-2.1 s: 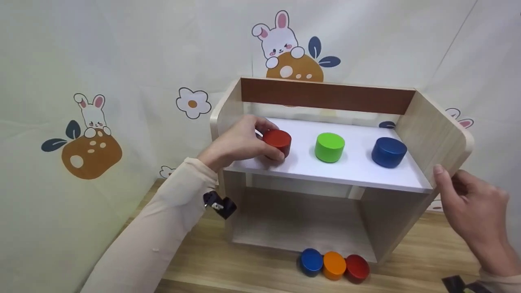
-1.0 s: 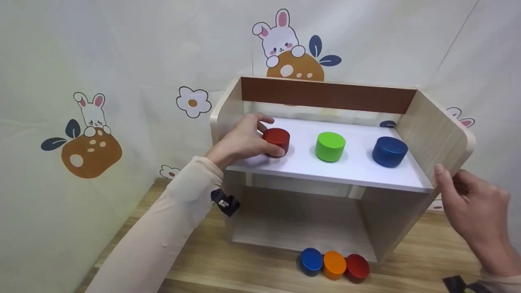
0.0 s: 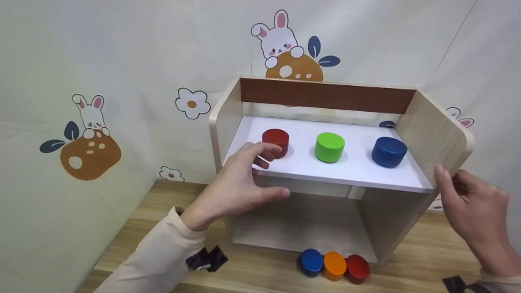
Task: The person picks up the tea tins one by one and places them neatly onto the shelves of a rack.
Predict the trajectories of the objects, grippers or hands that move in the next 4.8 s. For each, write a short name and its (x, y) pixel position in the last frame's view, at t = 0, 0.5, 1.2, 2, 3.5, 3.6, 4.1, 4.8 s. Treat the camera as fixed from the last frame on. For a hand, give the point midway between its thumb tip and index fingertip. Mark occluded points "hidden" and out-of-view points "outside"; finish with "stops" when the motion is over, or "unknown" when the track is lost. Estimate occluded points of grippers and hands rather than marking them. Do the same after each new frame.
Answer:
blue round tea tin: (312, 263) (312, 263) (312, 263) (312, 263) (314, 257) (315, 251) (323, 225) (336, 223)
left hand: (282, 174) (288, 210) (297, 233) (307, 259) (314, 265) (315, 259) (322, 233) (333, 232)

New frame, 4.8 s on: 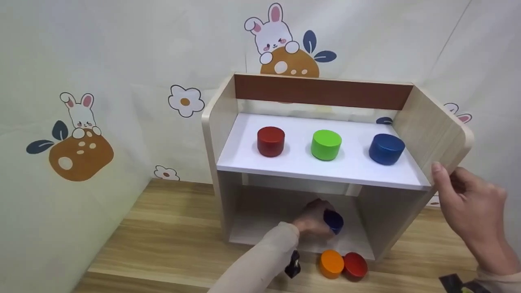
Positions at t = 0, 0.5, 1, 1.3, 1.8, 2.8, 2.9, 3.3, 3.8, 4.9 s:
left hand: (331, 230) (330, 231) (331, 233) (330, 233) (327, 233) (315, 261) (318, 264) (328, 272) (334, 276) (323, 265)

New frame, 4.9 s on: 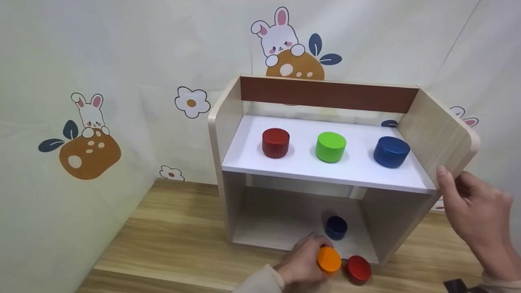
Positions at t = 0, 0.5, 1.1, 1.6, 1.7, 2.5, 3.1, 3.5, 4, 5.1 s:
orange round tea tin: (328, 260) (310, 230) (304, 220) stops
left hand: (327, 267) (309, 236) (301, 226) (301, 227) (301, 226) (302, 229) (292, 229) (296, 243) (321, 265) (359, 278)

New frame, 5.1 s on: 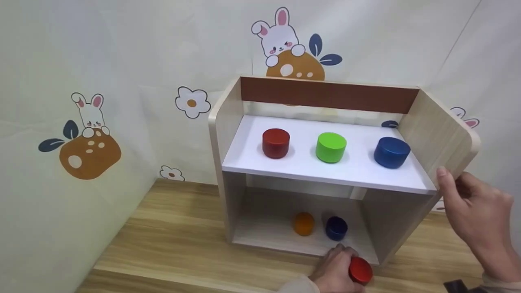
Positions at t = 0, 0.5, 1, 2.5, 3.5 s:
red round tea tin: (360, 270) (363, 275) (363, 279) (281, 233) (269, 219)
left hand: (359, 279) (362, 282) (365, 285) (282, 238) (267, 222)

